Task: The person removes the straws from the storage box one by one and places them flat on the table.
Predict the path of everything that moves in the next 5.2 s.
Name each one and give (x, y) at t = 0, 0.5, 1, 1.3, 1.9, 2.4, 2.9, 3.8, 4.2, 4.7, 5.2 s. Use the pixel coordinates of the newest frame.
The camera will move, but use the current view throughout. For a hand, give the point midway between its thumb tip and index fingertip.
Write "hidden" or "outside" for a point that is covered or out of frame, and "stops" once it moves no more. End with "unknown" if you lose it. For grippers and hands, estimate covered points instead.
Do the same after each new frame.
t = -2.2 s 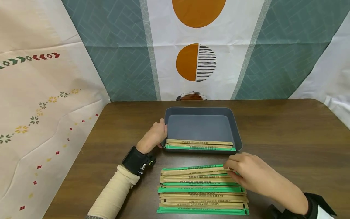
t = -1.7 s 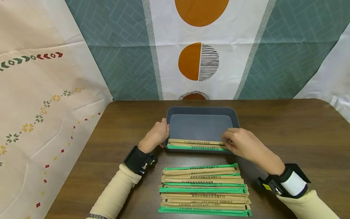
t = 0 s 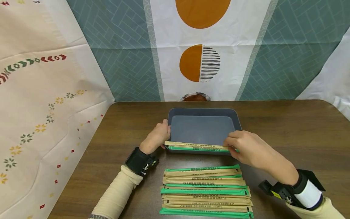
brown paper-wrapped straw: (199, 145) (200, 166) (200, 175) (200, 175) (201, 176) hidden hidden hidden hidden hidden hidden
brown paper-wrapped straw: (202, 147) (202, 147) (202, 147) (202, 147) (202, 147) (202, 147) (201, 149) (201, 143) (203, 140) (201, 154) (200, 177)
right hand: (226, 150) (228, 170) (227, 182) (227, 182) (222, 177) (225, 150) (222, 151) (224, 149) (227, 146) (231, 160) (232, 178)

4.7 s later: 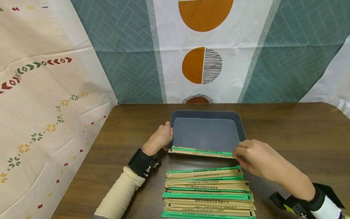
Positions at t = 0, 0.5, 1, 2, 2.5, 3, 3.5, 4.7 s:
brown paper-wrapped straw: (204, 155) (204, 177) (204, 179) (205, 180) hidden hidden hidden hidden
brown paper-wrapped straw: (205, 150) (205, 150) (205, 150) (205, 150) (204, 148) (204, 143) (200, 156) (202, 202)
right hand: (234, 160) (235, 178) (236, 183) (222, 152) (224, 151) (227, 149) (227, 162) (227, 209)

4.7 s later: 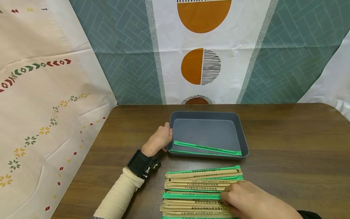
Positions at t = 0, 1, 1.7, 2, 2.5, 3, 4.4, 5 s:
green paper-wrapped straw: (207, 148) (206, 147) (205, 143) (204, 144) (201, 169) (204, 187) stops
green paper-wrapped straw: (202, 153) (202, 153) (202, 153) (202, 153) (202, 153) (202, 153) (202, 153) (203, 145)
right hand: (227, 209) (223, 152) (225, 149) (227, 152) (229, 173) (232, 189) (223, 152) (223, 148)

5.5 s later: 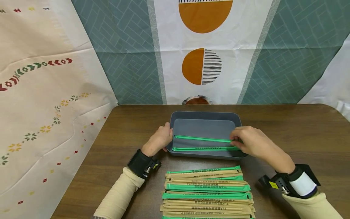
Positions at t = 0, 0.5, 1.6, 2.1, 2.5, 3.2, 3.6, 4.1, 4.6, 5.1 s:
green paper-wrapped straw: (205, 139) (205, 141) (204, 176) stops
green paper-wrapped straw: (206, 149) (206, 149) (206, 149) (206, 149) (206, 149) (205, 149) (204, 146) (204, 145) (203, 148) (200, 169)
right hand: (230, 145) (234, 148) (235, 182) (231, 181) (228, 170) (224, 150) (224, 149) (226, 148) (231, 152) (229, 170)

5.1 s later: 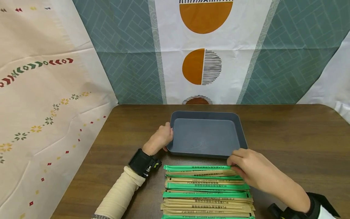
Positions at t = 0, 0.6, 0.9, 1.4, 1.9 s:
green paper-wrapped straw: (201, 168) (204, 178) stops
right hand: (229, 169) (231, 181) stops

